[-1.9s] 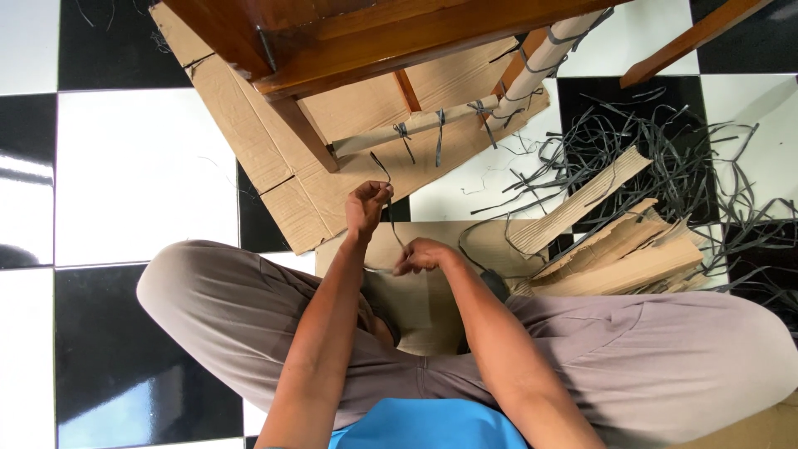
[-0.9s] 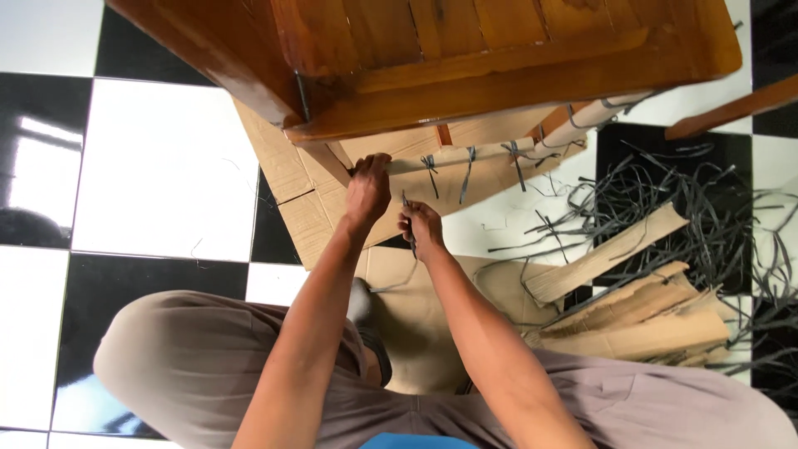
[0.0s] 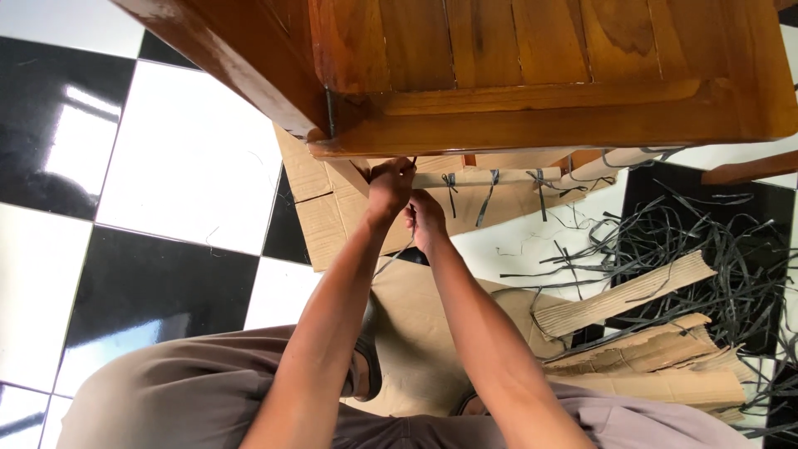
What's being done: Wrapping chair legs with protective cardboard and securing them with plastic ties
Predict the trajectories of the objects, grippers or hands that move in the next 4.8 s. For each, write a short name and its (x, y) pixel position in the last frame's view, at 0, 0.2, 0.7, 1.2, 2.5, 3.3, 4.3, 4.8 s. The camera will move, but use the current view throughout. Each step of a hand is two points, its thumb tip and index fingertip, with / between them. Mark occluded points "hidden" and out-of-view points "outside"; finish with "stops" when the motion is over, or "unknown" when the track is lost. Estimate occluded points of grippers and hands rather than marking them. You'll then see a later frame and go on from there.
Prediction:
black plastic tie strip: (410, 218) (411, 201) (407, 182) (409, 174) (401, 184) (402, 207) (399, 194) (413, 176)
left hand: (412, 169)/(411, 173) (410, 171)/(410, 174) (402, 178)/(403, 176) (406, 184)/(407, 180) (405, 185)/(404, 175) (399, 177)/(401, 172) (402, 182)/(408, 175) (403, 182)/(408, 178)
right hand: (404, 192)/(408, 196) (410, 202)/(405, 202) (412, 187)/(407, 192) (407, 163)/(408, 167) (408, 185)/(405, 173) (401, 200)/(402, 201) (404, 196)/(397, 191) (416, 183)/(417, 182)

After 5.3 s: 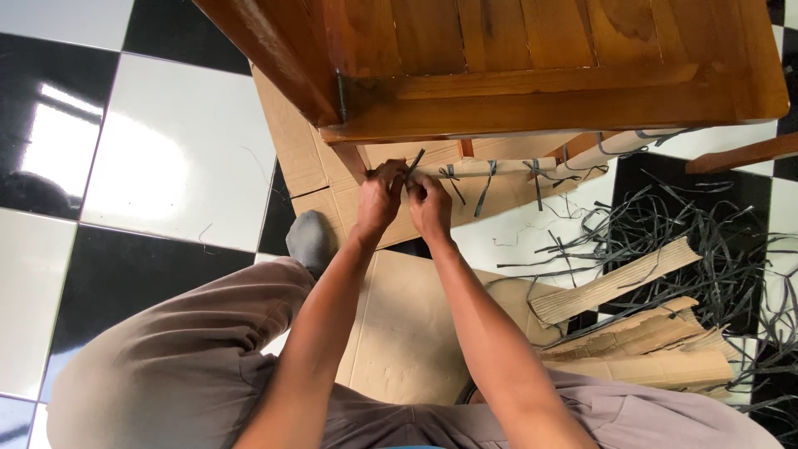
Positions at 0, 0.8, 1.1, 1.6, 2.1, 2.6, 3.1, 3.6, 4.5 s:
black plastic tie strip: (408, 173) (404, 180) (396, 184) (397, 185) (399, 187) (398, 185) (394, 182) (408, 178) (402, 176)
left hand: (402, 177)/(406, 172) (400, 172)/(403, 176) (388, 165)/(390, 167) (383, 153)/(386, 161) (396, 179)/(398, 174) (393, 174)/(396, 170) (401, 180)/(401, 176) stops
right hand: (411, 182)/(410, 185) (408, 184)/(408, 188) (400, 189)/(401, 193) (397, 195)/(400, 195) (399, 196)/(399, 197) (400, 195)/(400, 196) (399, 188)/(395, 182) stops

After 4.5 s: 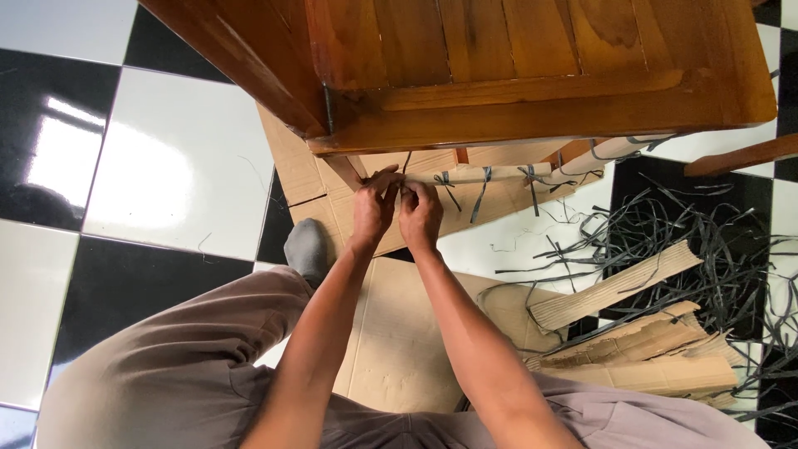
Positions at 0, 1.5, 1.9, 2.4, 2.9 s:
left hand: (398, 184)/(404, 180) (388, 168)/(390, 168) (391, 168)/(391, 164) (392, 226)/(395, 204) (419, 268)/(423, 264)
right hand: (404, 189)/(402, 185) (395, 209)/(399, 212) (399, 218)/(403, 224) (428, 252)/(428, 254) (464, 265)/(462, 263)

